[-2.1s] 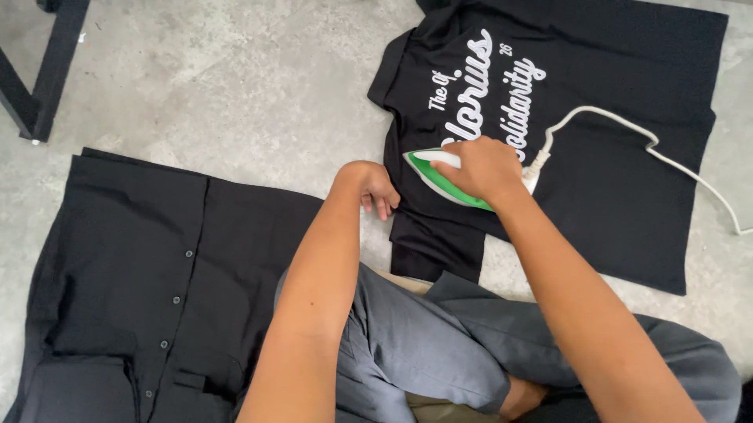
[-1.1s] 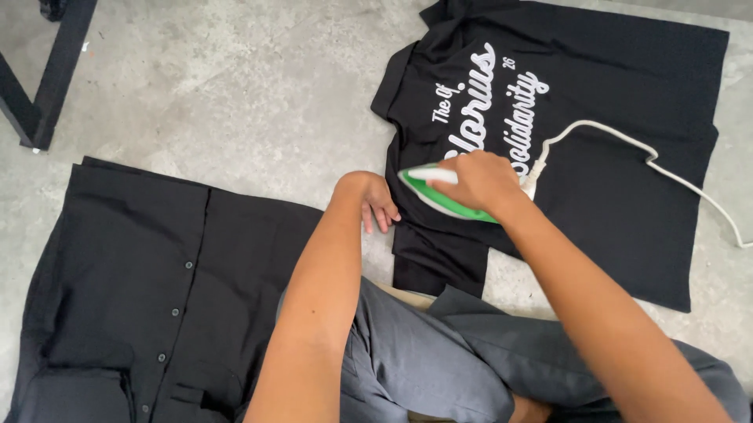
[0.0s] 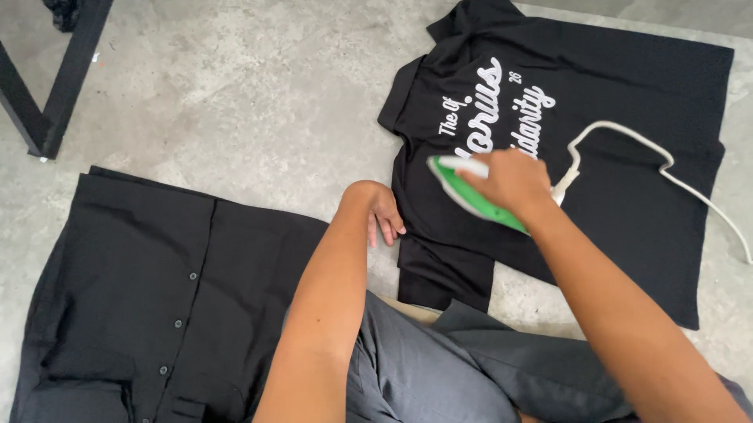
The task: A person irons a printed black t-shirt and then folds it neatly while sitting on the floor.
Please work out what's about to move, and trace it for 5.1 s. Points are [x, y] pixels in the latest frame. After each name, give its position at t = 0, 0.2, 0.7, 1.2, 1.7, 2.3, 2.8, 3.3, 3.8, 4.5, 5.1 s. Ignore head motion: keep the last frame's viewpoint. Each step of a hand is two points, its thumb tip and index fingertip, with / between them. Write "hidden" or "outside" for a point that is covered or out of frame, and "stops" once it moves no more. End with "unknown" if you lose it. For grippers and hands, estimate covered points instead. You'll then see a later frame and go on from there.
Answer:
green and white clothes iron: [488, 190] [491, 177] [505, 197] [523, 202] [661, 257] outside [752, 230] [670, 230] [593, 263] [556, 289] [543, 287]
black collared t-shirt with white lettering: [567, 162] [567, 162] [567, 162] [567, 162] [577, 148] [580, 138] [578, 128] [603, 134] [589, 131] stops
left hand: [400, 236]/[391, 239] [401, 236]/[391, 239] [400, 237]/[391, 240] [402, 231]/[390, 235] [417, 218]/[399, 220] [543, 219]/[539, 182] [557, 192]/[552, 157] [476, 179]/[463, 169] [428, 228]/[413, 212] [403, 223]/[390, 201] [406, 226]/[392, 201]
right hand: [465, 172]/[472, 164] [473, 152]/[482, 146] [481, 180]/[487, 169] [500, 188]/[508, 176] [692, 227]/[684, 260] outside outside [738, 209]/[709, 231] [647, 236]/[633, 267] [600, 278]/[597, 292] [585, 275]/[583, 290]

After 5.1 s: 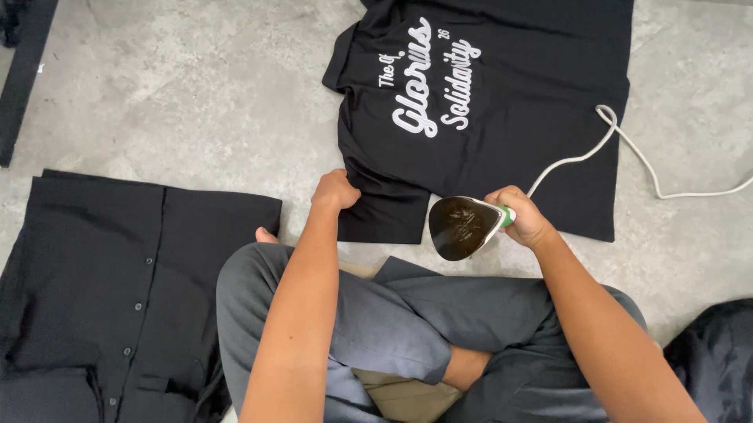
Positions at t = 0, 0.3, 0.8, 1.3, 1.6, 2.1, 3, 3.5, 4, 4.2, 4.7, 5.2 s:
green and white clothes iron: [468, 227] [509, 208] [748, 216] [747, 232] [728, 237] [557, 198] stops
black collared t-shirt with white lettering: [489, 100] [483, 99] [487, 105] [496, 116] [504, 116] [487, 103] [485, 114] [477, 124] [471, 132] stops
left hand: [354, 194]/[342, 176] [350, 195]/[347, 190] [359, 201]/[344, 192] [360, 205]/[352, 200] [362, 203]/[356, 196] [359, 201]/[339, 194] [400, 242]/[396, 240] [407, 256]/[396, 253] [414, 263]/[396, 263] [404, 246]/[386, 252] [329, 171]/[321, 172] [342, 161]/[337, 159]
right hand: [497, 209]/[496, 223] [537, 186]/[532, 201] outside/[752, 234] outside outside/[742, 250] [590, 180]/[591, 176] [442, 173]/[440, 172] [381, 164]/[387, 159] [343, 140]/[350, 144] [344, 144]/[347, 138] [372, 165]/[372, 143] [381, 167]/[370, 144]

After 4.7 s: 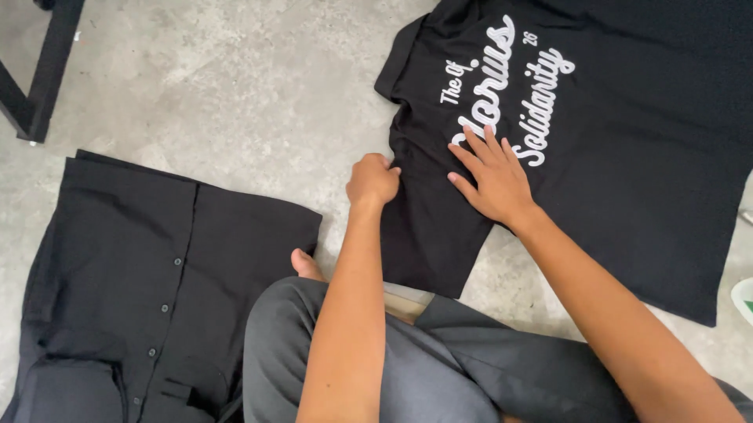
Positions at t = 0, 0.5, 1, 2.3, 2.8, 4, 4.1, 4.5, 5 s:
green and white clothes iron: [744, 298] [744, 298] [744, 298] [744, 298] [744, 298] [744, 298] [744, 298] [744, 298] outside
black collared t-shirt with white lettering: [576, 132] [584, 132] [579, 129] [592, 120] stops
left hand: [397, 172]/[387, 170] [417, 168]/[411, 165] [410, 250]/[392, 173] [399, 244]/[424, 164] [403, 240]/[420, 159] [391, 238]/[414, 151] [385, 231]/[414, 147] [375, 228]/[396, 143] [380, 225]/[396, 145]
right hand: [453, 176]/[455, 147] [464, 181]/[454, 150] [460, 190]/[455, 157] [479, 233]/[479, 192] [505, 216]/[494, 186] [566, 246]/[561, 201] [629, 268]/[625, 226] outside outside

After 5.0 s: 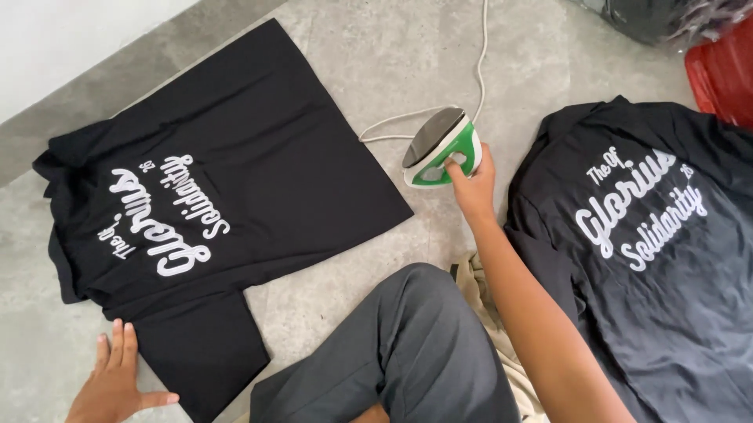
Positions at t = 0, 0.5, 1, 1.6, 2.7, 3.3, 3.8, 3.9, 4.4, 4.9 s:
green and white clothes iron: [442, 150] [382, 156] [211, 316] [159, 346] [133, 380] [143, 378] [150, 374] [152, 374] [171, 387] [169, 391]
left hand: [177, 398]/[126, 330] [174, 392]/[127, 318] [147, 413]/[101, 331] [137, 417]/[88, 333] [91, 336]/[74, 329] [107, 346]/[99, 325] [129, 352]/[104, 324] [134, 356]/[107, 323] [142, 356]/[116, 322] [141, 360]/[117, 324]
right hand: [450, 165]/[460, 148] [408, 151]/[414, 146] [192, 318]/[186, 302] [137, 347]/[138, 325] [122, 390]/[126, 372] [135, 383]/[137, 366] [138, 382]/[139, 368] [144, 383]/[141, 367] [166, 403]/[159, 387] [163, 407]/[160, 391]

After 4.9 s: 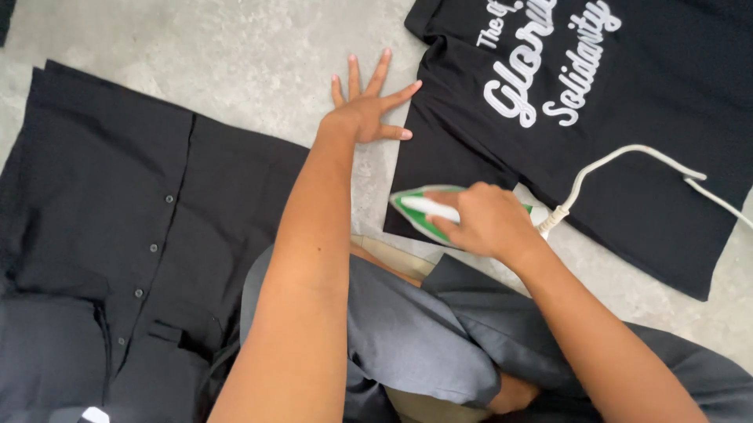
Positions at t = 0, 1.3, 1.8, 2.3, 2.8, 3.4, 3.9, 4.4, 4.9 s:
green and white clothes iron: [459, 216] [460, 222] [450, 217] [457, 228] [470, 218] [470, 214] [473, 207] [471, 196] [470, 206]
right hand: [439, 220]/[434, 199] [441, 230]/[434, 208] [427, 217]/[422, 194] [438, 237]/[430, 217] [450, 225]/[439, 202] [450, 218]/[441, 195] [452, 198]/[449, 174] [451, 188]/[449, 165] [450, 218]/[442, 196]

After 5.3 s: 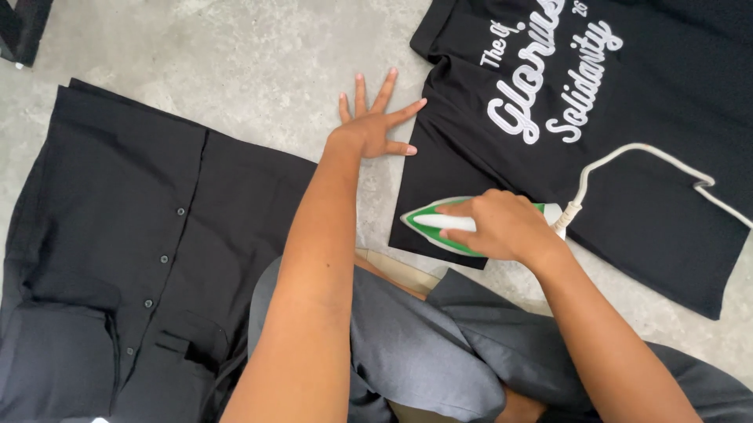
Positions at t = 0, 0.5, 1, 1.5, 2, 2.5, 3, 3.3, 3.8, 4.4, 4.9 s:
green and white clothes iron: [473, 224] [470, 218] [469, 229] [467, 236] [464, 238] [458, 235] [451, 231] [470, 222] [473, 215] [463, 232] [584, 224]
left hand: [412, 153]/[418, 102] [412, 152]/[420, 101] [412, 154]/[420, 103] [412, 154]/[420, 103] [412, 153]/[421, 102] [410, 154]/[420, 103] [411, 153]/[420, 103] [409, 151]/[417, 99] [416, 138]/[416, 101] [413, 134]/[415, 96] [400, 78]/[397, 76]
right hand: [454, 236]/[444, 214] [448, 216]/[445, 194] [447, 237]/[437, 218] [447, 246]/[440, 225] [441, 250]/[435, 227] [434, 239]/[430, 218] [424, 240]/[421, 219] [451, 212]/[449, 188] [450, 196]/[454, 179] [434, 250]/[429, 230] [582, 234]/[585, 225]

